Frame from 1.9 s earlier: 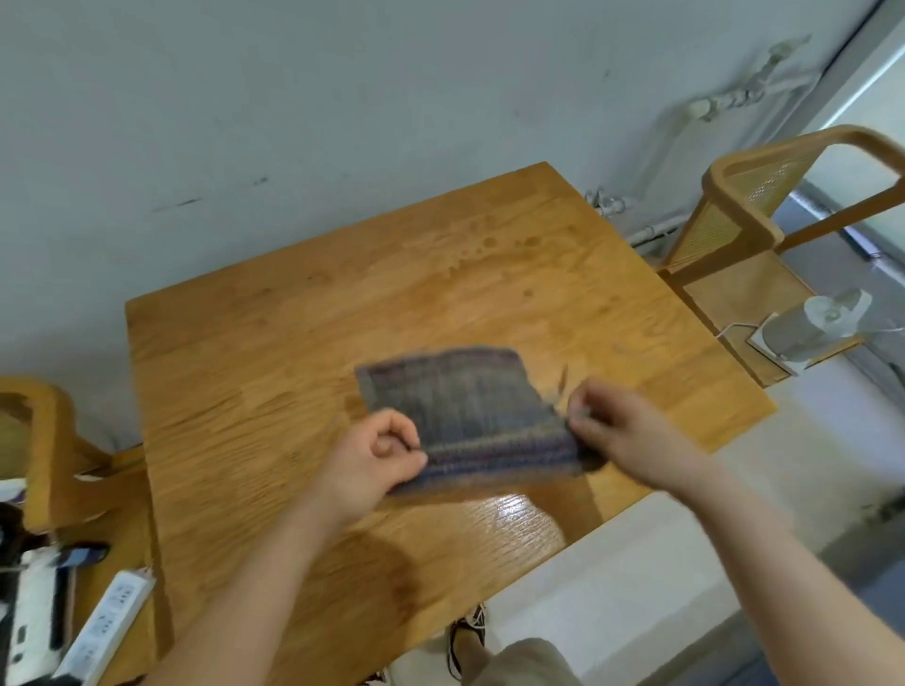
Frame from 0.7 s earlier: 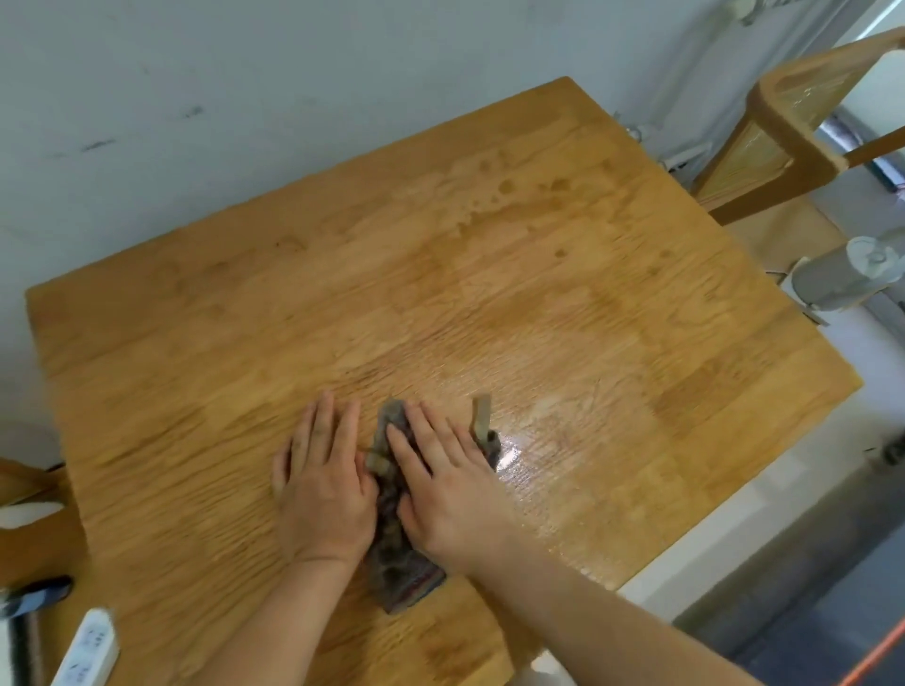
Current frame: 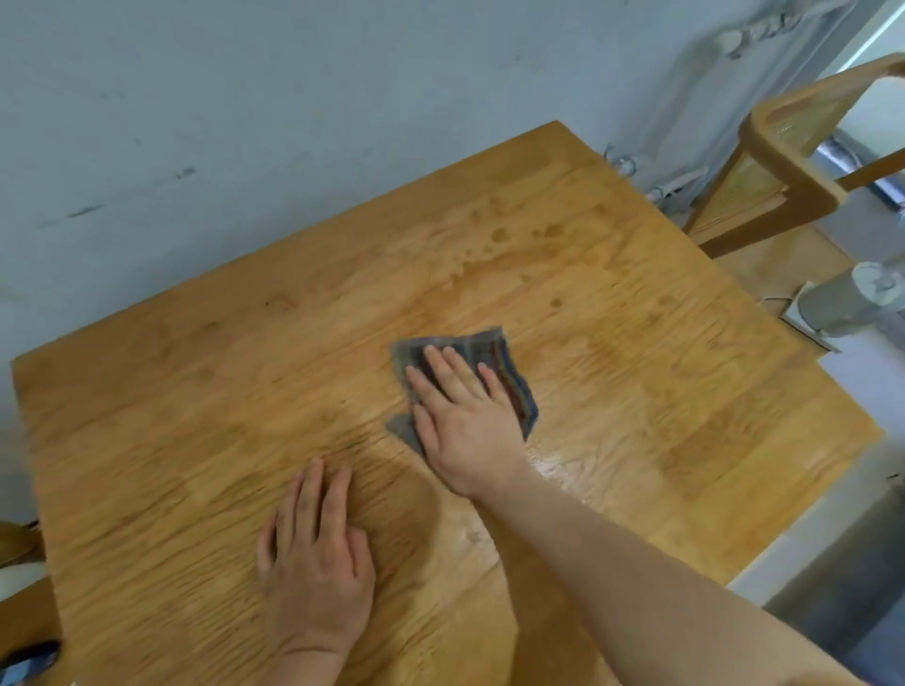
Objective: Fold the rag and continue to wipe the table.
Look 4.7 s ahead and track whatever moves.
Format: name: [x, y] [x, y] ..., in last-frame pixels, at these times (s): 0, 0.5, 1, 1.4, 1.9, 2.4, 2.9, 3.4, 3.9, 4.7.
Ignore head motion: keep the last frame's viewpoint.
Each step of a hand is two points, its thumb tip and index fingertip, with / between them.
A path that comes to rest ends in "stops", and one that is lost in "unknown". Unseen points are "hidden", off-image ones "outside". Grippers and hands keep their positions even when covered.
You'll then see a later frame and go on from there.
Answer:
gray striped rag: [467, 385] [547, 419] [612, 421] [576, 470] [588, 453] [587, 477] [718, 317] [710, 320] [620, 372] [443, 365]
left hand: [353, 524]/[344, 474] [397, 497]/[381, 448] [479, 456]/[461, 419] [476, 455]/[460, 417] [477, 457]/[463, 416] [474, 453]/[462, 415] [474, 451]/[462, 417] [485, 454]/[466, 419] [481, 450]/[465, 418] [347, 388]/[335, 356]
right hand: [421, 410]/[417, 372] [501, 445]/[501, 399] [568, 446]/[563, 398] [524, 516]/[523, 455] [542, 498]/[535, 439] [531, 507]/[532, 449] [673, 303]/[696, 278] [672, 327]/[670, 293] [587, 410]/[565, 367] [407, 406]/[394, 358]

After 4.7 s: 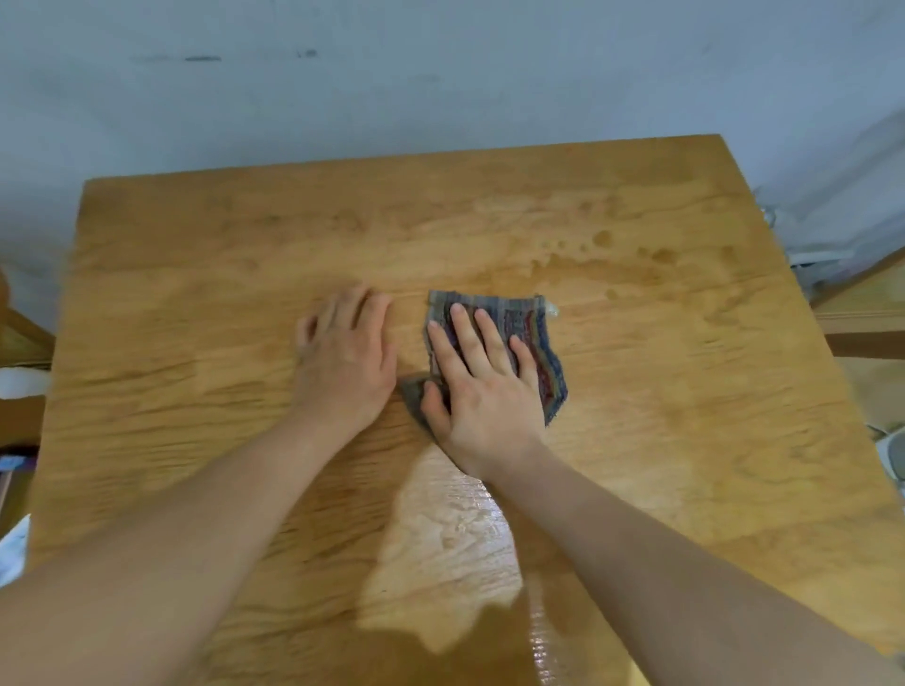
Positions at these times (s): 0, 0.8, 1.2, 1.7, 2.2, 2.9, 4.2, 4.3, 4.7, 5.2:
gray striped rag: [488, 356] [455, 229] [282, 390] [489, 350] [483, 236] [521, 264] [596, 333] [599, 274] [555, 236] [630, 301]
left hand: [382, 340]/[383, 302] [385, 329]/[393, 298] [241, 514]/[248, 486] [391, 425]/[387, 393] [422, 343]/[396, 303] [418, 348]/[400, 305] [488, 324]/[467, 279] stops
right hand: [434, 383]/[441, 328] [402, 236]/[411, 197] [225, 435]/[205, 391] [445, 371]/[444, 323] [443, 250]/[440, 212] [471, 284]/[469, 245] [556, 365]/[544, 320] [553, 292]/[548, 252] [513, 255]/[506, 219] [576, 302]/[591, 266]

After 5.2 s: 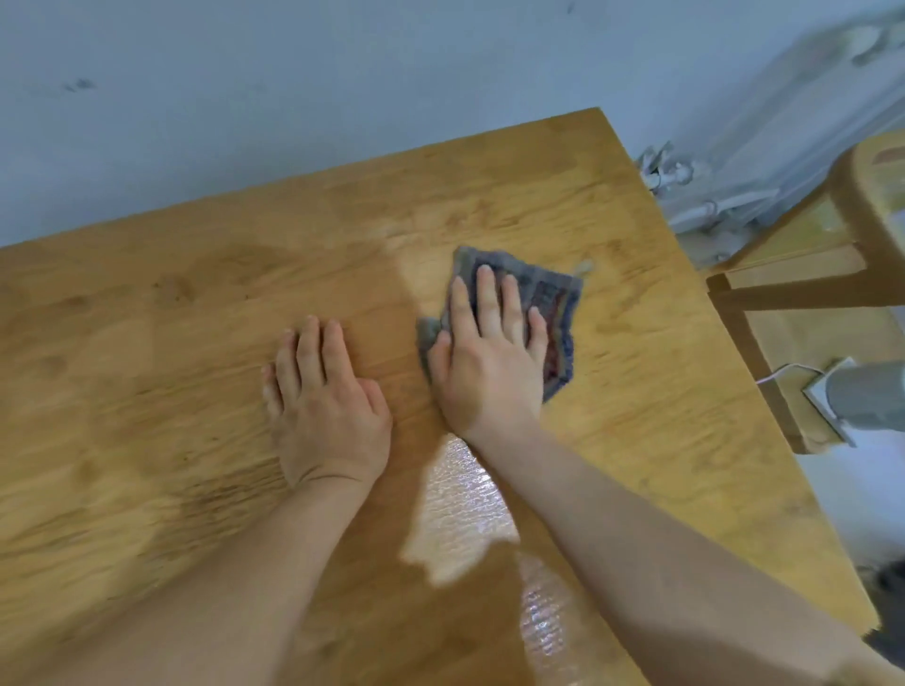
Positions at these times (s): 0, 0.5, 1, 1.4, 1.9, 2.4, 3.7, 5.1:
gray striped rag: [509, 322] [649, 357] [679, 383] [659, 341] [615, 330] [557, 276] [590, 158] [593, 150]
left hand: [354, 381]/[325, 329] [355, 382]/[329, 331] [378, 386]/[358, 338] [379, 384]/[362, 339] [382, 383]/[361, 342] [426, 307]/[413, 286] [436, 313]/[413, 272] [588, 313]/[552, 268]
right hand: [447, 335]/[465, 287] [591, 338]/[622, 303] [620, 351]/[662, 324] [595, 324]/[631, 289] [552, 328]/[578, 281] [506, 289]/[513, 239] [548, 155]/[567, 122] [562, 138]/[582, 112]

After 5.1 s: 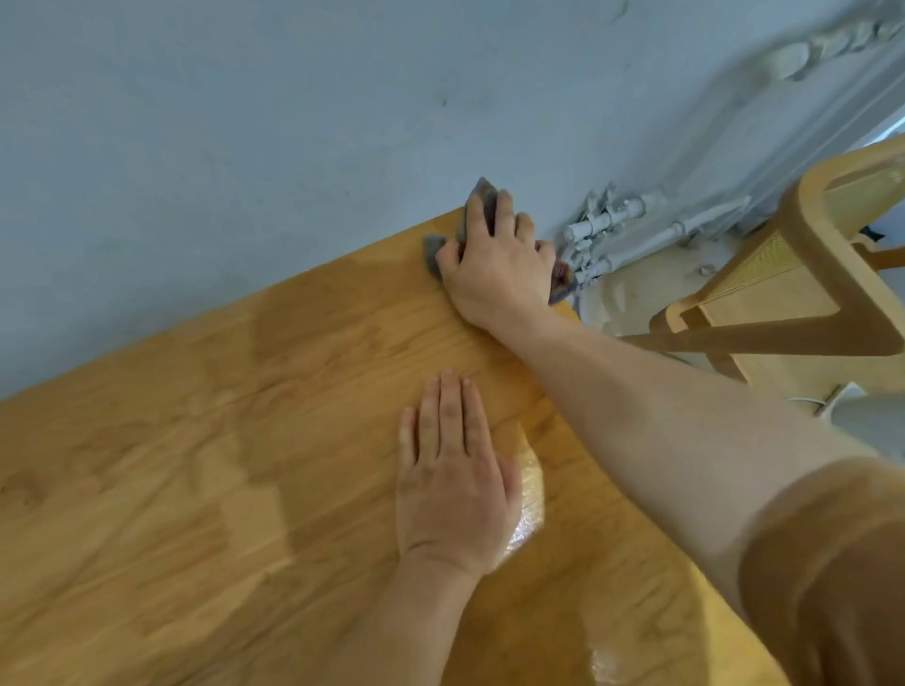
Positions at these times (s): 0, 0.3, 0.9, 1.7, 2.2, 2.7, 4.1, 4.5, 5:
gray striped rag: [495, 245] [480, 220] [568, 355] [720, 592] outside outside outside outside outside
left hand: [496, 451]/[457, 392] [496, 457]/[461, 393] [496, 455]/[461, 388] outside/[659, 583] outside/[673, 659] outside outside outside outside
right hand: [454, 241]/[479, 204] [454, 191]/[468, 216] [571, 320]/[580, 364] [711, 534]/[724, 597] outside outside outside outside outside

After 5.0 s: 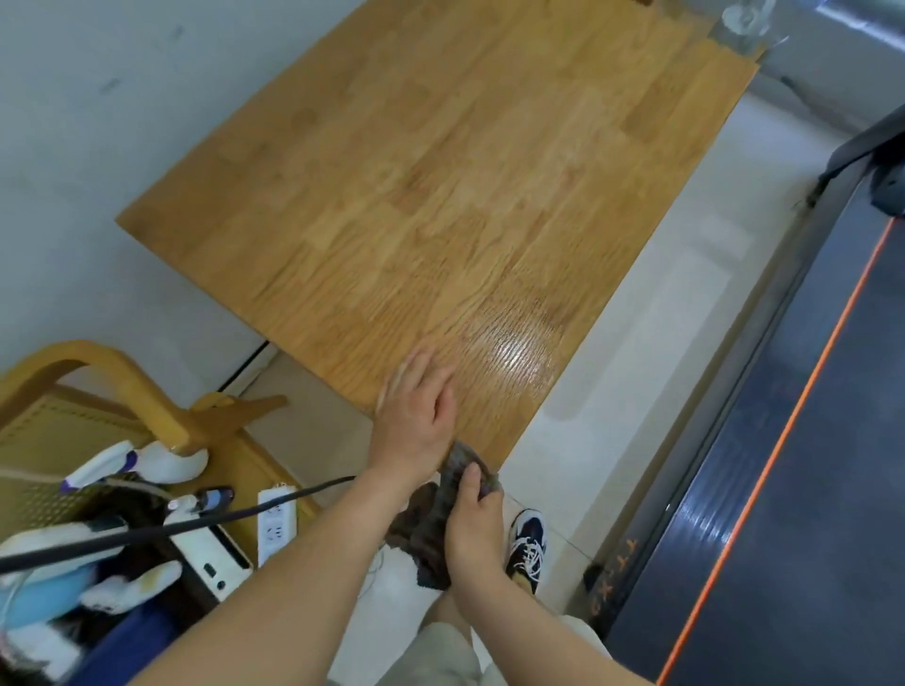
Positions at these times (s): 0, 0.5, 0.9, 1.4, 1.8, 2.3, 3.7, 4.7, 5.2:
gray striped rag: [441, 512] [468, 513] [435, 450] [445, 422] [388, 375] [290, 299] [248, 232] [159, 192] [322, 41]
left hand: [445, 384]/[454, 362] [451, 446]/[472, 448] [390, 459]/[400, 461] [439, 427]/[419, 445] [353, 384]/[332, 410] [249, 301]/[242, 328] [246, 219]/[191, 235] [266, 214]/[239, 219] [263, 213]/[234, 220]
right hand: [474, 465]/[467, 483] [465, 466]/[441, 445] [446, 473]/[431, 418] [492, 413]/[461, 372] [492, 368]/[481, 344] [345, 245]/[340, 223] [365, 208]/[332, 170] [127, 206]/[130, 210] [286, 50]/[312, 73]

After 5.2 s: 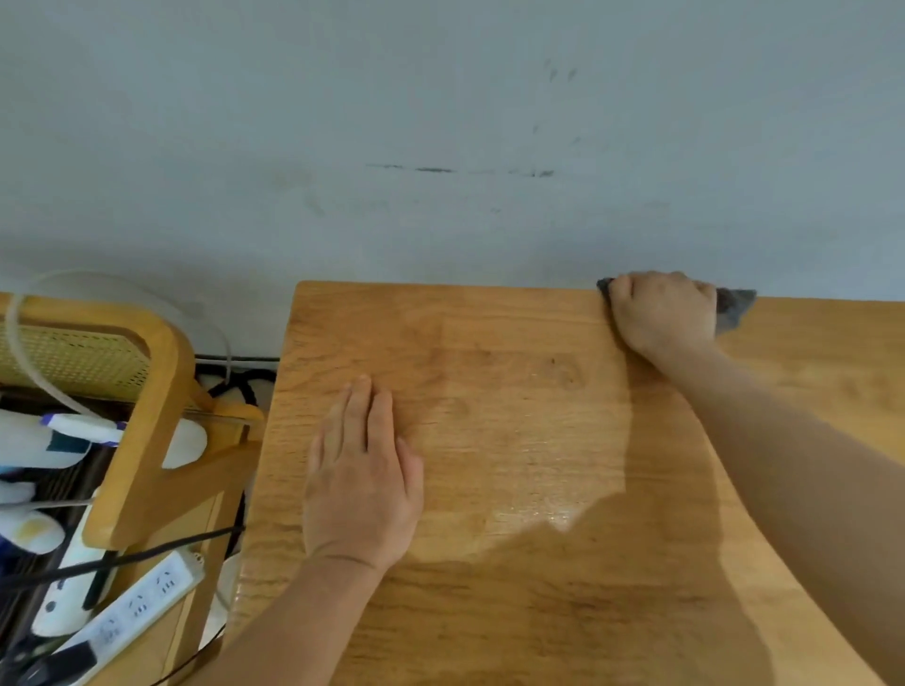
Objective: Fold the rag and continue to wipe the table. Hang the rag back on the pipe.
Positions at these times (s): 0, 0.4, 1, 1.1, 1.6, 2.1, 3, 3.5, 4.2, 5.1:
gray striped rag: [679, 300] [473, 294] [577, 330] [614, 323] [772, 307] outside outside outside hidden hidden
left hand: [398, 438]/[376, 397] [397, 442]/[377, 398] [541, 442]/[505, 376] [640, 428]/[594, 365] [826, 414]/[774, 351] [823, 421]/[754, 359] outside outside outside unknown
right hand: [629, 274]/[632, 307] [428, 295]/[427, 278] [545, 347]/[545, 299] [593, 338]/[592, 292] [739, 296]/[724, 302] outside outside outside unknown

